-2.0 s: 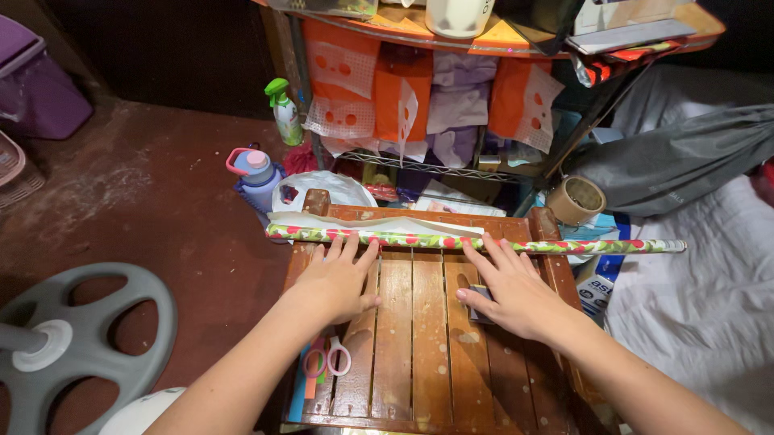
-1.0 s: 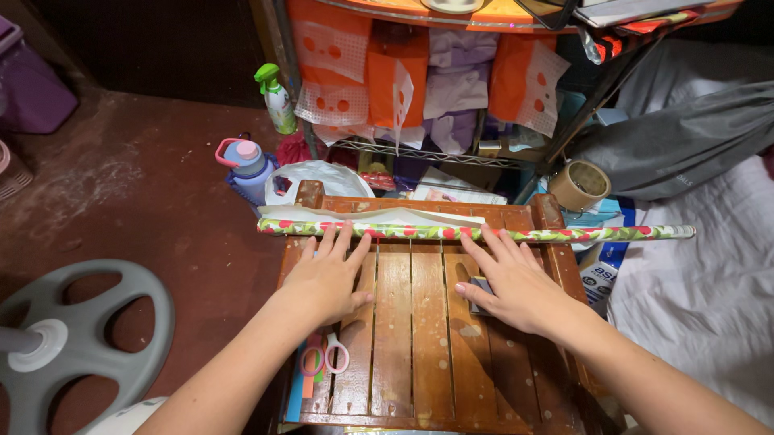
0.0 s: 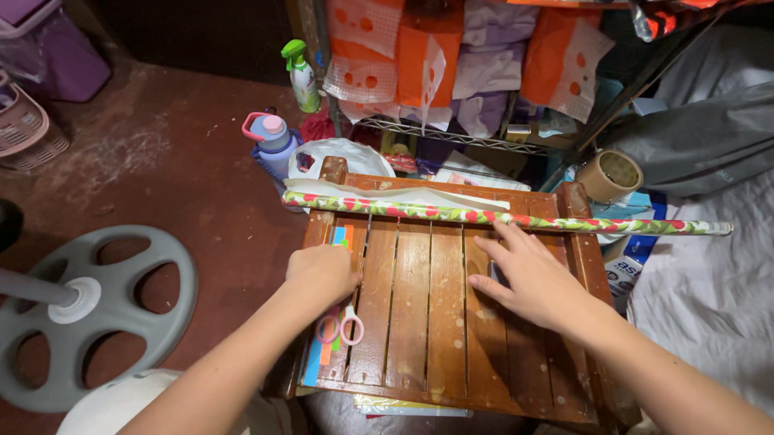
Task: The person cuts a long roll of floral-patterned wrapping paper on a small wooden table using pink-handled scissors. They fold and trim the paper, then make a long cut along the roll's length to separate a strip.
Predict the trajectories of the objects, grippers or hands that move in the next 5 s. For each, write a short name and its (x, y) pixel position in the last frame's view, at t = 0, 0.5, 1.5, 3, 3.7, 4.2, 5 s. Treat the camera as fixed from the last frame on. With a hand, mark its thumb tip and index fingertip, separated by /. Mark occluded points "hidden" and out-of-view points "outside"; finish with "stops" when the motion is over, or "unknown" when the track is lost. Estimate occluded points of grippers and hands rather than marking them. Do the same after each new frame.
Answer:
floral wrapping paper roll: (498, 219) (494, 220) (494, 218) (483, 211) (469, 220) (472, 227) (457, 229)
pink-handled scissors: (342, 311) (351, 300) (538, 250) (538, 303) (495, 284) (501, 268) (493, 272)
left hand: (358, 280)/(337, 277) (360, 262)/(343, 267) (483, 219)/(477, 182) (468, 215)/(468, 205) (463, 235)/(458, 217) (472, 232)/(464, 221) (472, 241)/(455, 226)
right hand: (475, 281)/(478, 238) (449, 317)/(442, 293) (531, 265)/(522, 287) (527, 338)/(505, 343) (494, 309)/(470, 330) (516, 291)/(474, 310) (503, 298)/(485, 314)

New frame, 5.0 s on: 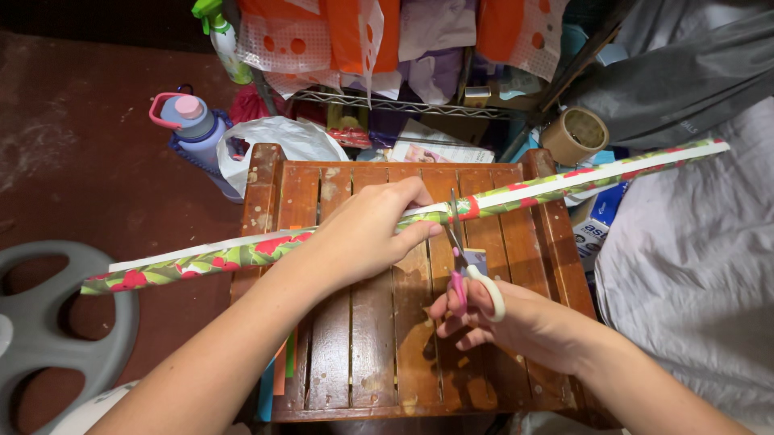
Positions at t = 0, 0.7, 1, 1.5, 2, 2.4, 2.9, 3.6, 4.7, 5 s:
floral wrapping paper roll: (421, 216) (411, 199) (422, 199) (426, 211) (437, 218) (436, 220) (429, 223) (422, 223) (422, 232) (424, 220)
pink-handled scissors: (463, 266) (467, 272) (473, 307) (453, 315) (459, 312) stops
left hand: (438, 230)/(418, 212) (425, 222)/(412, 192) (420, 225)/(407, 189) (433, 222)/(424, 211) (450, 229)/(438, 216) (458, 232)/(443, 218) (464, 231)/(446, 216) (462, 231)/(438, 220) (459, 229)/(434, 229) (453, 212)/(434, 219)
right hand: (476, 291)/(458, 307) (464, 312)/(452, 299) (488, 335)/(484, 323) (478, 331)/(482, 314) (491, 232)/(496, 210) (491, 221)/(498, 208) (497, 216)/(506, 208) (503, 216)/(507, 202) (489, 228)/(499, 210) (489, 228)/(496, 214)

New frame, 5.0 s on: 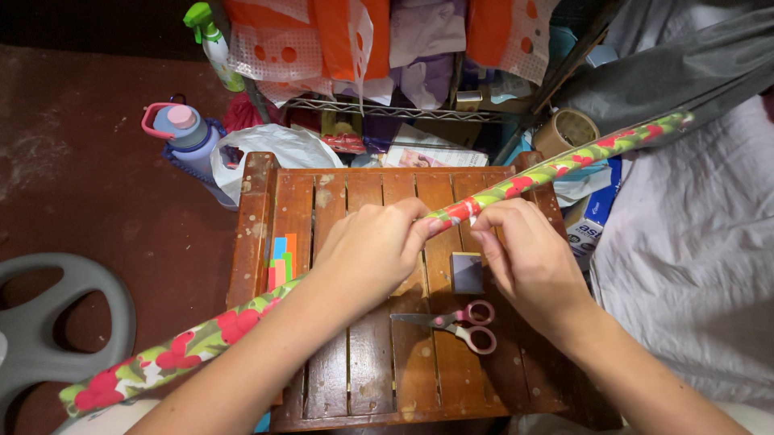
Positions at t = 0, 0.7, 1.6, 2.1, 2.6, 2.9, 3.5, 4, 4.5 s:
floral wrapping paper roll: (414, 230) (414, 216) (419, 210) (419, 207) (422, 208) (421, 212) (415, 210) (418, 208) (422, 204)
narrow torn strip of wrapping paper: (473, 221) (466, 219) (453, 222) (448, 222) (463, 230) (457, 214) (461, 205) (469, 202) (452, 196)
left hand: (442, 221)/(424, 228) (426, 205)/(422, 207) (441, 223)/(420, 204) (432, 207)/(417, 214) (442, 213)/(420, 208) (441, 211)/(425, 210) (440, 211)/(415, 213) (429, 199)/(417, 220) (436, 206)/(424, 201)
right hand: (479, 236)/(485, 222) (470, 244)/(473, 233) (451, 261)/(455, 251) (446, 266)/(449, 256) (494, 213)/(497, 189) (469, 217)/(477, 199) (461, 202)/(475, 194) (459, 212)/(468, 200) (454, 207)/(463, 194)

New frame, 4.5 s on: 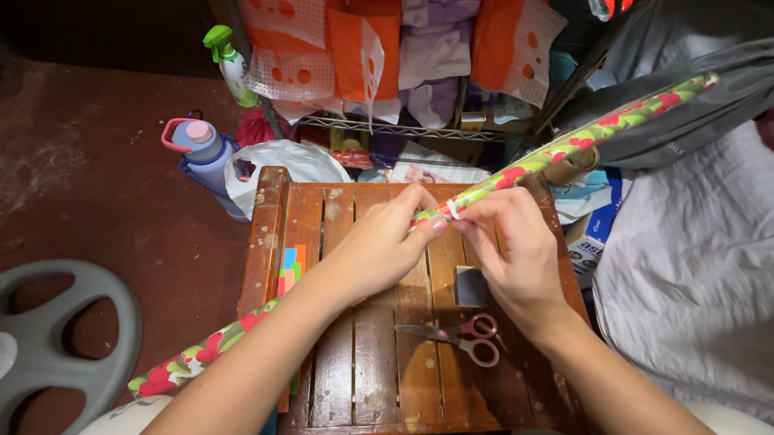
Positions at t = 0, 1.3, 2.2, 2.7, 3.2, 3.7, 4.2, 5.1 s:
floral wrapping paper roll: (428, 220) (422, 200) (430, 216) (419, 207) (405, 243) (401, 253) stops
narrow torn strip of wrapping paper: (457, 213) (472, 227) (475, 192) (520, 211) (529, 238) (526, 239) hidden hidden
left hand: (441, 221)/(429, 216) (420, 192)/(428, 197) (428, 200)/(436, 209) (420, 212)/(417, 199) (419, 245)/(420, 227) (471, 255)/(471, 216) (478, 264)/(472, 207) (303, 324)/(302, 312)
right hand: (459, 223)/(468, 211) (453, 243)/(453, 228) (448, 222)/(456, 205) (486, 228)/(489, 211) (545, 216)/(530, 246) (512, 232)/(490, 229) (527, 216)/(426, 225) (498, 233)/(466, 246)

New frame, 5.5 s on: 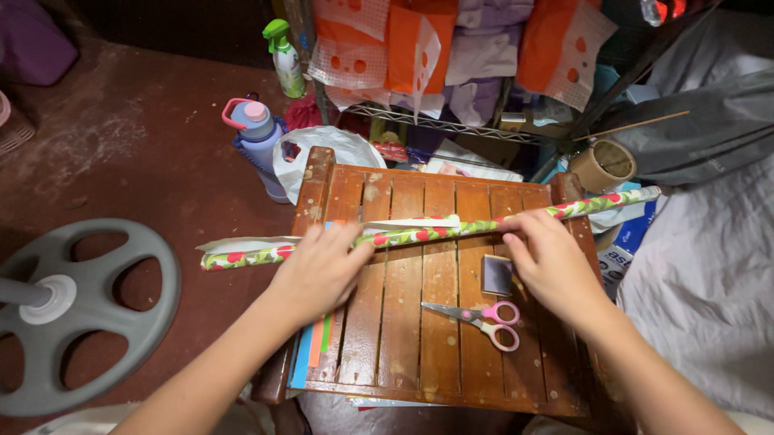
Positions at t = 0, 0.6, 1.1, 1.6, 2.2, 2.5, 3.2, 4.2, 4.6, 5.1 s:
floral wrapping paper roll: (435, 232) (436, 233) (441, 215) (449, 222) (447, 234) (457, 241) (463, 250) (465, 238) stops
left hand: (356, 267)/(365, 246) (383, 207)/(379, 211) (388, 193)/(386, 183) (409, 226)/(410, 210) (416, 241)/(423, 228) (426, 264)/(434, 234) (422, 272)/(431, 261) (438, 266)/(440, 246) stops
right hand: (511, 240)/(506, 229) (493, 251)/(502, 222) (499, 235)/(507, 224) (484, 241)/(491, 225) (505, 215)/(515, 227) (513, 207)/(521, 216) (516, 202)/(524, 209) (510, 218)/(517, 211) (496, 242)/(489, 230) (494, 242)/(490, 221)

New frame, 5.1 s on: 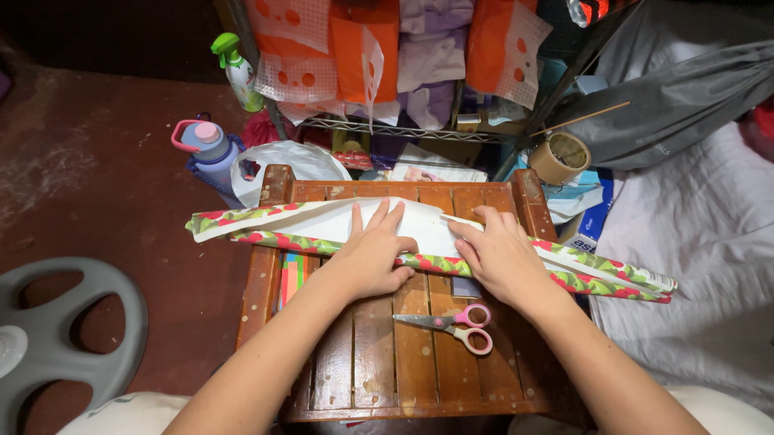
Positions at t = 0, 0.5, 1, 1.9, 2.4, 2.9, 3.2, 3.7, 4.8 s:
floral wrapping paper roll: (431, 245) (432, 242) (399, 228) (338, 250) (305, 246) (298, 238) (287, 237) (281, 236) (228, 209)
pink-handled scissors: (449, 324) (449, 324) (449, 324) (449, 324) (449, 324) (449, 324) (436, 330) (445, 320) (460, 396)
left hand: (407, 276)/(413, 254) (403, 269)/(411, 245) (346, 220)/(364, 197) (336, 239)/(298, 191) (308, 251)/(296, 214) (318, 261)/(293, 209) (304, 254)/(277, 210) (293, 243)/(257, 192) (227, 204)/(204, 161)
right hand: (458, 245)/(453, 224) (512, 224)/(510, 220) (492, 254)/(488, 241) (410, 272)/(404, 269) (389, 312)/(393, 287) (398, 326)/(399, 304) (445, 326)/(447, 309) (476, 329)/(484, 316) (476, 417)/(475, 415)

